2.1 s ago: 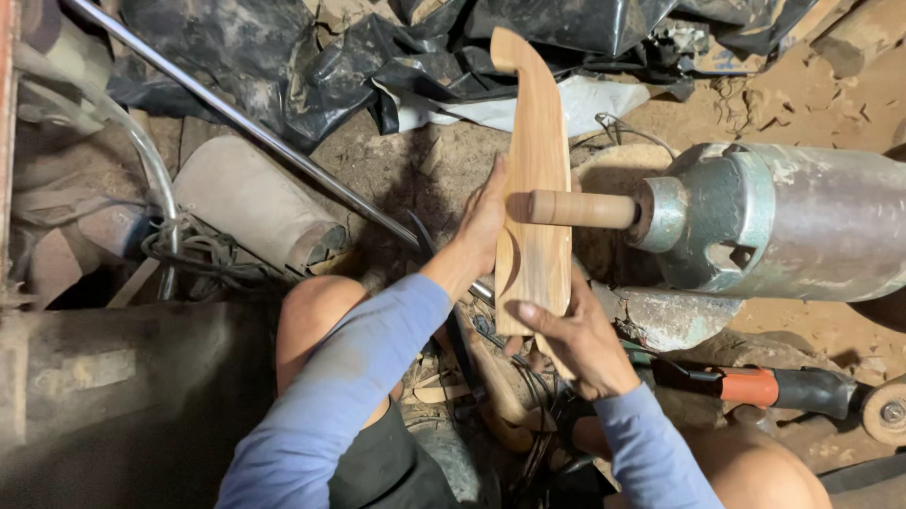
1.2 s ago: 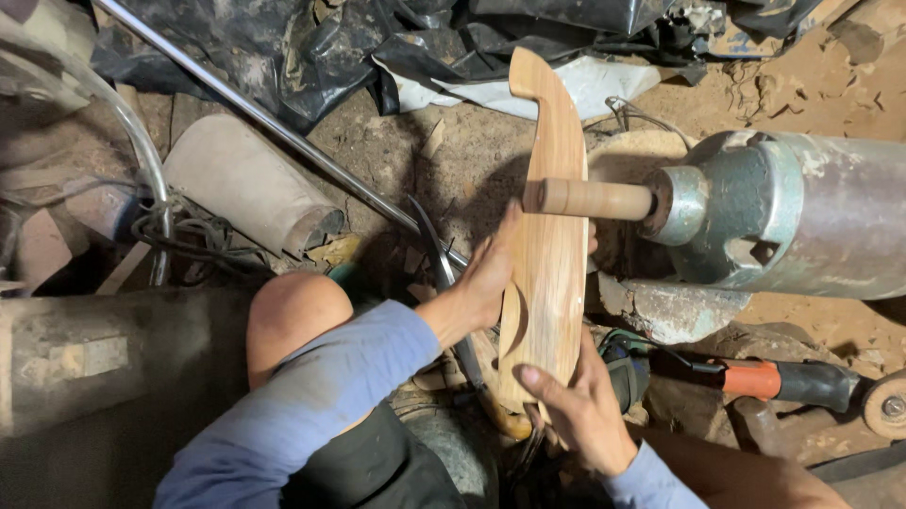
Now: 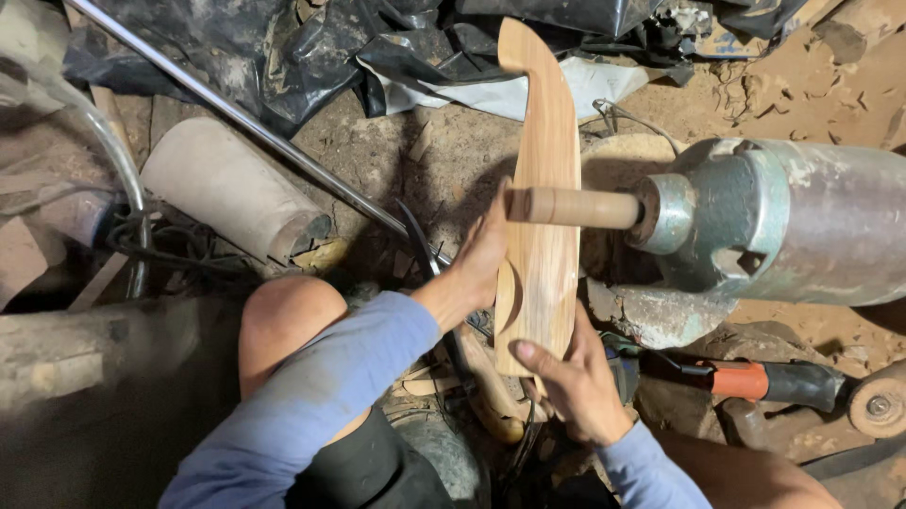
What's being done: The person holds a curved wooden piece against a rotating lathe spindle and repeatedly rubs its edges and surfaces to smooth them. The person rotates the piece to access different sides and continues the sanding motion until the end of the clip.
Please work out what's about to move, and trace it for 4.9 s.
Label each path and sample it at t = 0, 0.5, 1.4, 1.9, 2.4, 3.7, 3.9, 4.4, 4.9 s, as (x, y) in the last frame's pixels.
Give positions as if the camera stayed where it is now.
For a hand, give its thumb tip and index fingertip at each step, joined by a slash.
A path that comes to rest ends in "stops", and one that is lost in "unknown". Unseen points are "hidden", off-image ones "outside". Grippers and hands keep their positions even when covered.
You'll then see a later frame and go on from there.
curved wooden sheath: (544, 205) (543, 280) (550, 153) (552, 115) (552, 159) (559, 187) (558, 213) (564, 157) (564, 211)
left hand: (502, 184)/(553, 200) (507, 255)/(573, 271) (515, 135)/(578, 138) (515, 107)/(583, 116) (506, 156)/(577, 162) (509, 199)/(567, 209) (518, 208)/(579, 226) (530, 151)/(583, 145) (529, 213)/(587, 229)
right hand: (521, 348)/(542, 287) (507, 435)/(532, 361) (529, 303)/(554, 240) (544, 248)/(542, 227) (540, 316)/(543, 275) (538, 357)/(534, 317) (535, 342)/(534, 304) (546, 269)/(540, 252) (543, 345)/(539, 315)

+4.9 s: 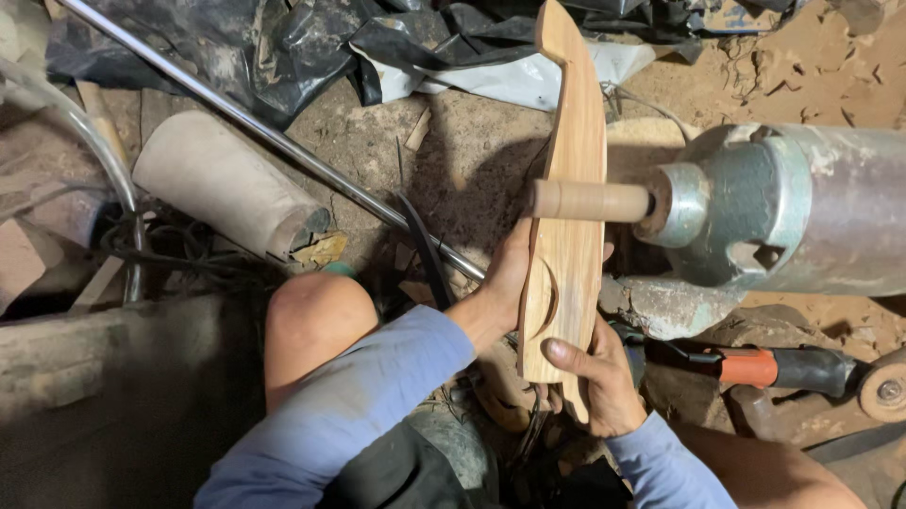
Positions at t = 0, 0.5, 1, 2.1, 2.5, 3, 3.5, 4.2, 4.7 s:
curved wooden sheath: (571, 201) (571, 207) (570, 216) (573, 193) (567, 143) (562, 113) (559, 115) (566, 97) (556, 112)
left hand: (534, 204)/(593, 219) (538, 205)/(604, 232) (532, 177)/(583, 202) (553, 164)/(605, 188) (526, 99)/(596, 101) (505, 130)/(586, 134) (515, 128)/(590, 131) (526, 108)/(592, 103) (520, 122)/(584, 122)
right hand: (550, 341)/(544, 309) (548, 350)/(544, 317) (546, 357)/(541, 321) (546, 335)/(545, 302) (553, 283)/(553, 240) (558, 250)/(556, 219) (568, 275)/(558, 244) (576, 237)/(569, 223) (582, 255)/(565, 242)

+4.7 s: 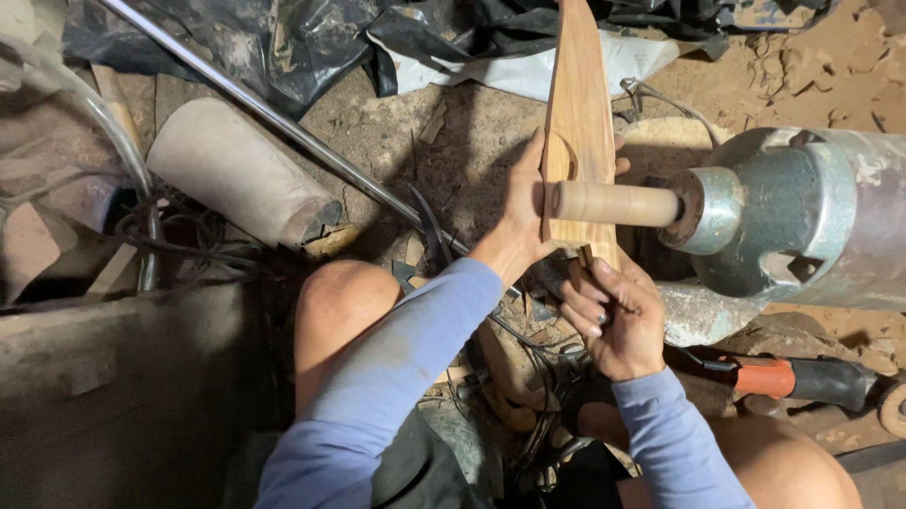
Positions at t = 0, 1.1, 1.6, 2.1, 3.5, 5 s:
curved wooden sheath: (580, 116) (587, 104) (589, 133) (581, 114) (550, 130) (554, 117)
left hand: (541, 125)/(606, 126) (554, 115)/(606, 116) (553, 148)/(609, 146) (552, 127)/(604, 138) (521, 125)/(564, 131) (527, 111)/(571, 123)
right hand: (603, 265)/(585, 250) (610, 238)/(600, 248) (609, 279)/(586, 257) (583, 264)/(572, 241) (550, 310)/(541, 239) (542, 289)/(546, 217)

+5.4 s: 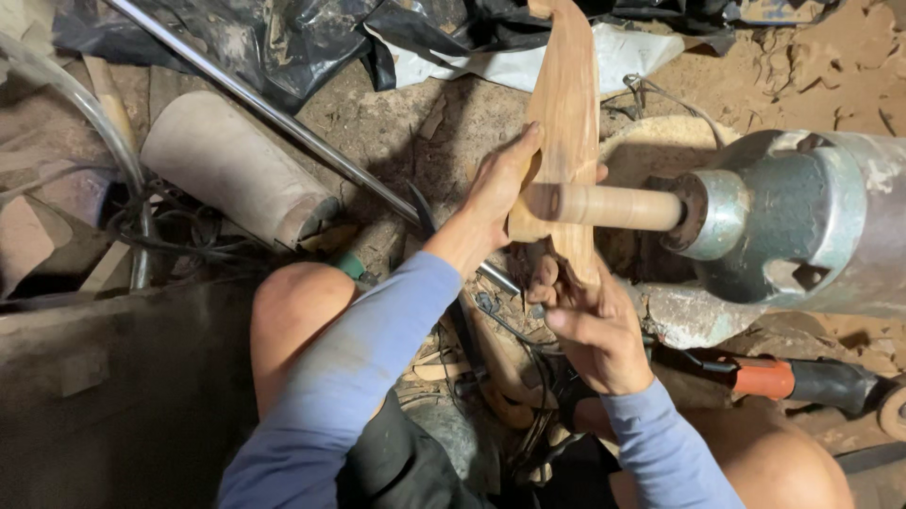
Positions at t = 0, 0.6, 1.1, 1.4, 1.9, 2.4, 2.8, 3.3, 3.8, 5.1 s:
curved wooden sheath: (563, 127) (527, 149) (526, 143) (483, 149) (345, 226) (376, 279) (441, 258) (482, 143) (542, 132) (562, 123)
left hand: (531, 132)/(574, 139) (498, 186)/(523, 179) (499, 185)/(523, 175) (483, 207)/(486, 176) (446, 270)/(466, 251) (432, 307)/(454, 282) (462, 278)/(481, 263) (448, 131)/(514, 148) (512, 105)/(568, 116) (517, 114)/(585, 122)
right hand: (555, 325)/(550, 240) (545, 318)/(533, 297) (553, 298)/(534, 296) (552, 314)/(538, 293) (592, 281)/(580, 254) (558, 302)/(576, 231) (581, 355)/(600, 325) (547, 286)/(532, 268) (557, 248)/(540, 220) (565, 241)/(557, 213)

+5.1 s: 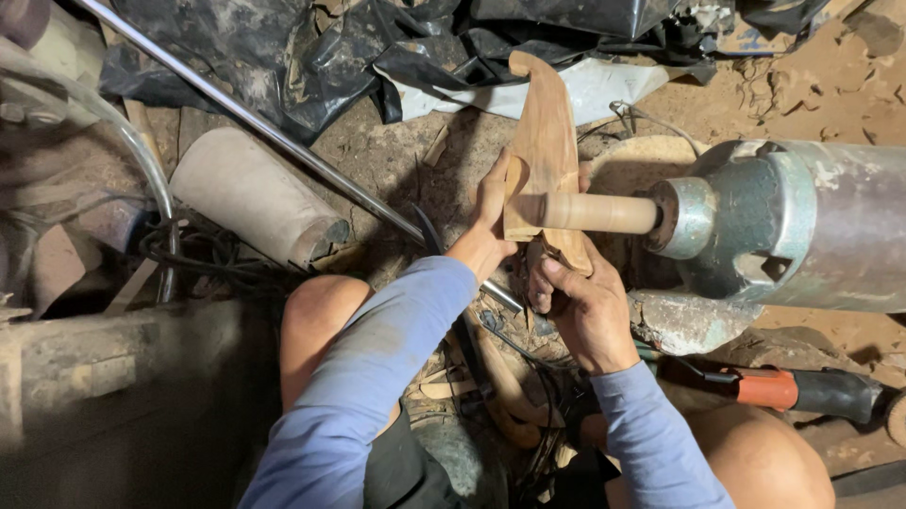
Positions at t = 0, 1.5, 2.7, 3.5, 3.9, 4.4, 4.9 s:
curved wooden sheath: (545, 153) (554, 142) (571, 140) (578, 193) (688, 211) (529, 201) (576, 162)
left hand: (506, 146)/(571, 151) (514, 142)/(578, 144) (527, 141)/(600, 148) (547, 198)/(598, 205) (661, 265)/(663, 259) (502, 184)/(519, 200) (554, 139)/(585, 168)
right hand: (548, 262)/(541, 236) (550, 245)/(544, 230) (565, 259)/(558, 236) (606, 295)/(587, 310) (668, 327)/(638, 320) (559, 266)/(523, 289) (594, 232)/(556, 255)

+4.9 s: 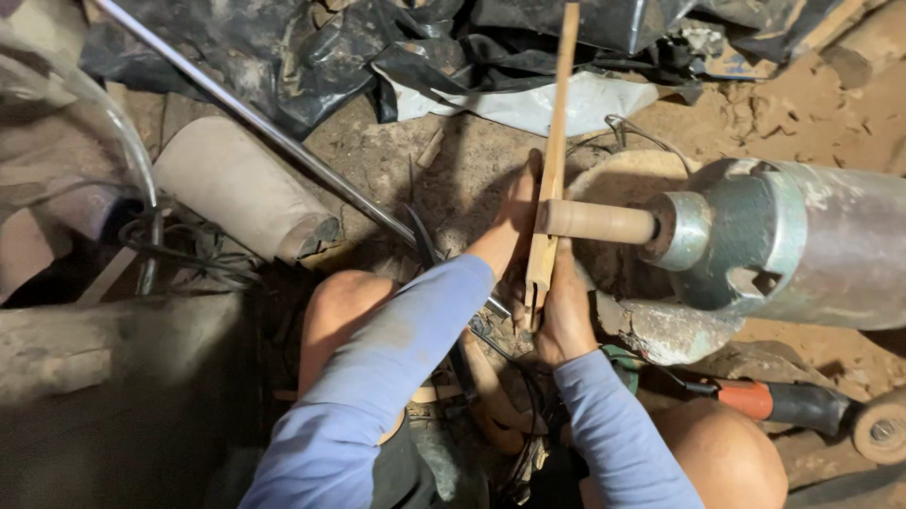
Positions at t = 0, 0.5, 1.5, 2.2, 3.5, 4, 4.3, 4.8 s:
curved wooden sheath: (552, 173) (567, 167) (558, 174) (551, 175) (574, 189) (563, 169) (564, 168) (560, 195)
left hand: (532, 149)/(562, 180) (544, 149)/(583, 164) (539, 171)/(566, 197) (536, 154)/(563, 190) (551, 192)/(582, 220) (545, 151)/(576, 161) (550, 151)/(577, 161) (539, 208)/(569, 227)
right hand: (567, 240)/(529, 261) (580, 227)/(541, 245) (578, 244)/(539, 264) (564, 235)/(531, 256) (586, 266)/(546, 281) (581, 238)/(539, 267) (580, 237)/(543, 262) (574, 284)/(528, 303)

